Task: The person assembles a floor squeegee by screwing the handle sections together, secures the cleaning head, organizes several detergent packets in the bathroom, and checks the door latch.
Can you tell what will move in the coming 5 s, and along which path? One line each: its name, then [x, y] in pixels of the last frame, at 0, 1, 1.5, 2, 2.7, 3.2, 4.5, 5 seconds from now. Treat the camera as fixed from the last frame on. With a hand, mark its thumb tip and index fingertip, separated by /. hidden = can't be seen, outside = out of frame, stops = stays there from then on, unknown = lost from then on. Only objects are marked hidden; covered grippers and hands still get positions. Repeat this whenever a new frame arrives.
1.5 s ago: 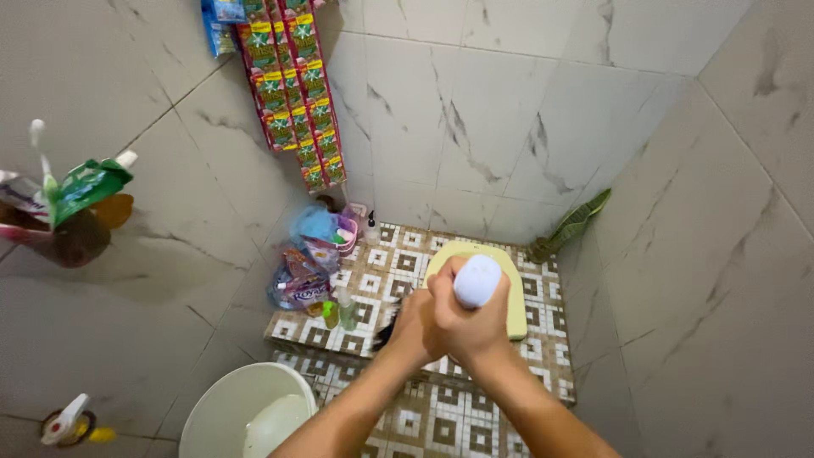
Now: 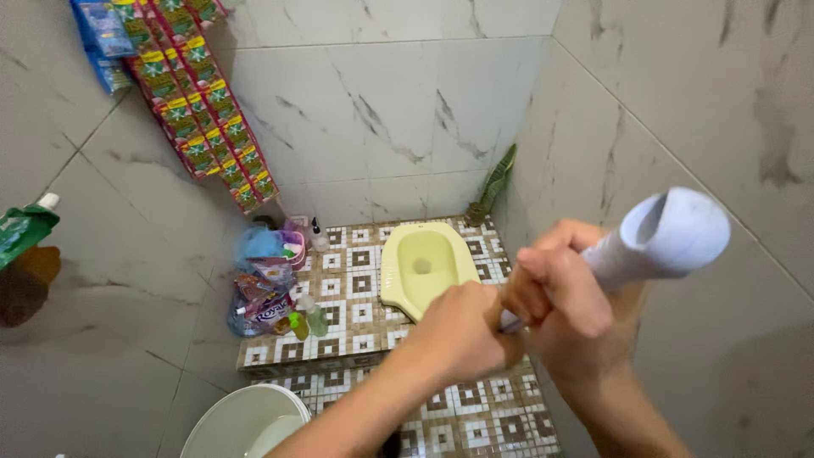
long-handled floor brush with blue head: [598, 265] [651, 267] [541, 305] [630, 363] [692, 394] [542, 402] [477, 405] [561, 395]
left hand: [513, 341]/[507, 333] [555, 348]/[554, 333] [526, 373]/[518, 360] [623, 403]/[617, 392] [623, 438]/[644, 420] [541, 422]/[549, 413] [480, 419]/[466, 414] [563, 423]/[555, 418]
right hand: [538, 257]/[554, 285] [593, 264]/[608, 293] [509, 295]/[512, 314] [635, 301]/[650, 337] [630, 357]/[643, 392] [522, 359]/[517, 397] [507, 388]/[504, 406] [623, 356]/[612, 374]

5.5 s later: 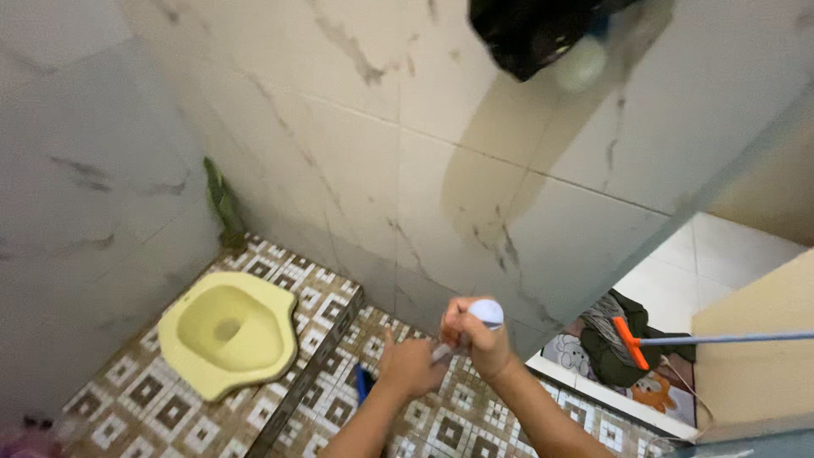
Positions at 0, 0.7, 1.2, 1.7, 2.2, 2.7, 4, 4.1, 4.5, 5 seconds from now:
long-handled floor brush with blue head: [445, 350] [583, 299] [656, 385] outside outside outside outside outside outside outside
left hand: [445, 365]/[436, 361] [584, 336]/[581, 330] [652, 399]/[650, 391] outside [667, 455]/outside outside outside outside outside outside
right hand: [453, 320]/[455, 334] [603, 234]/[605, 254] outside outside outside outside outside outside outside outside

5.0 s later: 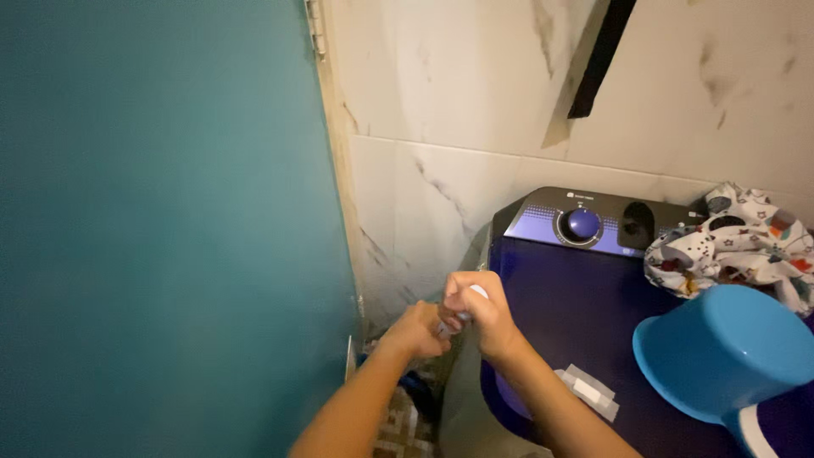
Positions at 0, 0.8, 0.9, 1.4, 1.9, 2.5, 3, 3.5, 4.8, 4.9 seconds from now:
long-handled floor brush with blue head: [452, 321] [490, 330] [493, 333] [485, 327] [484, 364] outside outside outside outside outside
teal door: [172, 229] [172, 229] [172, 229] [172, 229] [172, 229] [172, 229] [172, 229] [172, 229] [75, 385] [63, 350]
left hand: [444, 343]/[450, 326] [479, 346]/[463, 344] [484, 348]/[471, 344] [469, 341]/[459, 337] [481, 380]/[469, 375] [488, 456]/[474, 455] outside outside outside outside
right hand: [456, 301]/[462, 314] [478, 334]/[489, 344] [484, 326]/[494, 341] [473, 333]/[483, 341] [481, 346]/[492, 366] outside outside outside outside outside

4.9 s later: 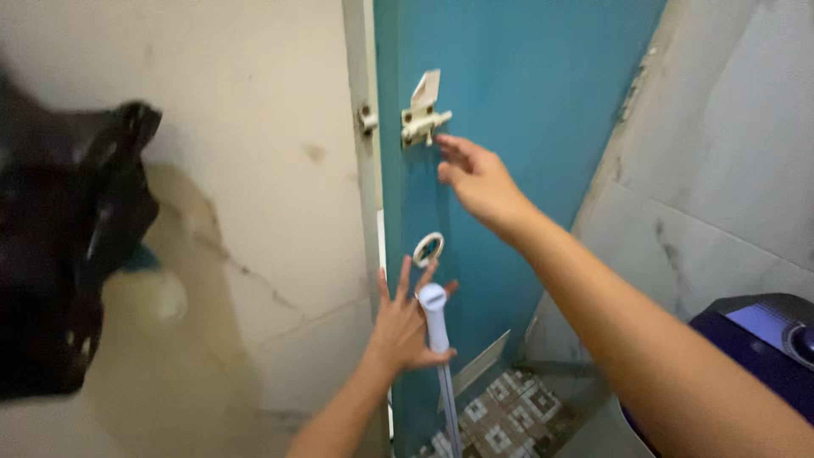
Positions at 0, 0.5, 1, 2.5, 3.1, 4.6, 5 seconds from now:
long-handled floor brush with blue head: [440, 346] [429, 314] [423, 309] [450, 299] [427, 269] [498, 323] outside
teal door: [502, 146] [507, 137] [498, 134] [523, 130] [507, 91] [473, 349] [473, 349]
white sliding door latch: [422, 125] [422, 125] [401, 97] [415, 116] [381, 96] [453, 115] hidden
left hand: [457, 359]/[455, 281] [440, 326]/[443, 251] [430, 322]/[438, 257] [456, 311]/[476, 254] [432, 288]/[451, 232] [508, 324]/[529, 267] outside
right hand: [444, 171]/[440, 138] [426, 131]/[428, 100] [407, 119]/[408, 107] [436, 133]/[446, 130] [395, 102]/[396, 102] [486, 235]/[492, 214] [746, 391]/[717, 382]

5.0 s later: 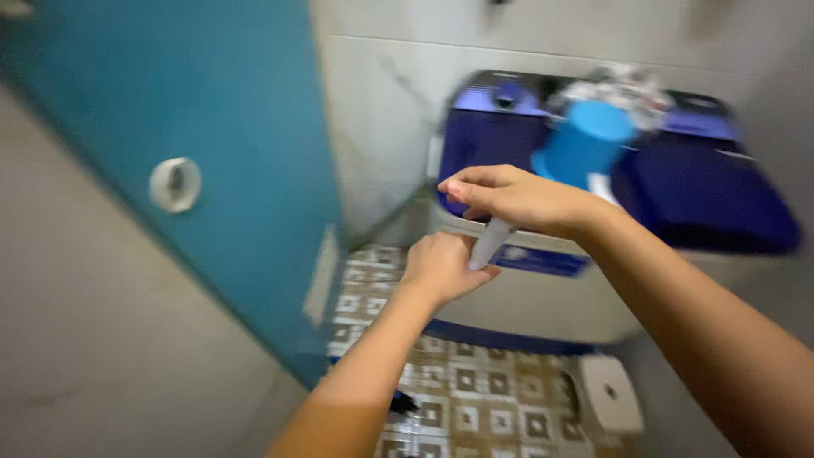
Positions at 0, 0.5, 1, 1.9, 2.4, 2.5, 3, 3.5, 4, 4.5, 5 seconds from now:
long-handled floor brush with blue head: [483, 252] [717, 428] outside outside outside outside outside outside [617, 433] outside [576, 385]
left hand: [497, 274]/[481, 256] [724, 455]/[689, 431] outside outside outside outside outside outside [606, 457]/[583, 426] outside [561, 410]/[545, 396]
right hand: [450, 189]/[441, 193] outside/[772, 388] outside outside outside outside outside outside [654, 420]/[655, 451] outside [576, 384]/[589, 403]

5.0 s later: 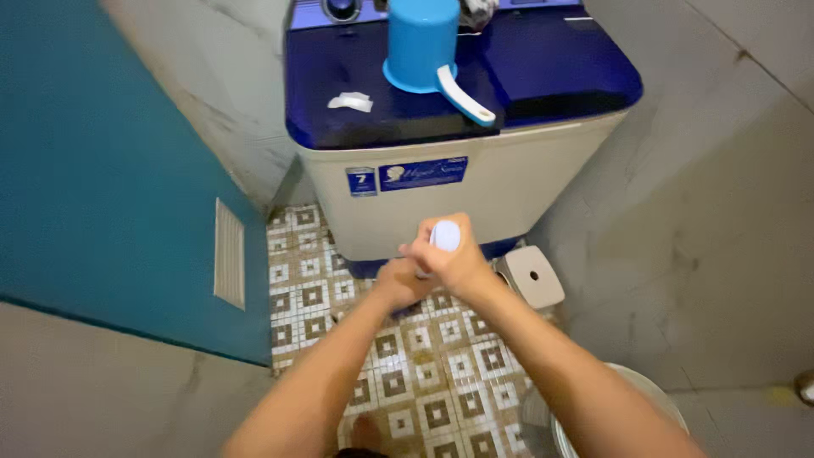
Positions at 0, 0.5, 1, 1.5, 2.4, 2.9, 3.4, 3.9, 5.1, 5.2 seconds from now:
long-handled floor brush with blue head: [435, 254] [426, 254] [285, 165] [225, 88] [222, 75] [248, 74] [254, 97] [250, 77] [266, 108] [273, 110]
left hand: [440, 284]/[429, 277] [448, 263]/[446, 283] [331, 183]/[319, 168] [257, 114]/[248, 98] [253, 90]/[234, 66] [272, 99]/[265, 83] [279, 114]/[269, 96] [279, 100]/[274, 77] [296, 126]/[284, 106] [299, 134]/[290, 117]
right hand: [410, 249]/[426, 261] [386, 194]/[401, 202] [224, 88]/[248, 116] [175, 24]/[189, 45] [203, 26]/[206, 40] [237, 21]/[234, 36] [244, 60]/[244, 70] [237, 29]/[235, 40] [239, 63]/[245, 62] [242, 75]/[246, 78]

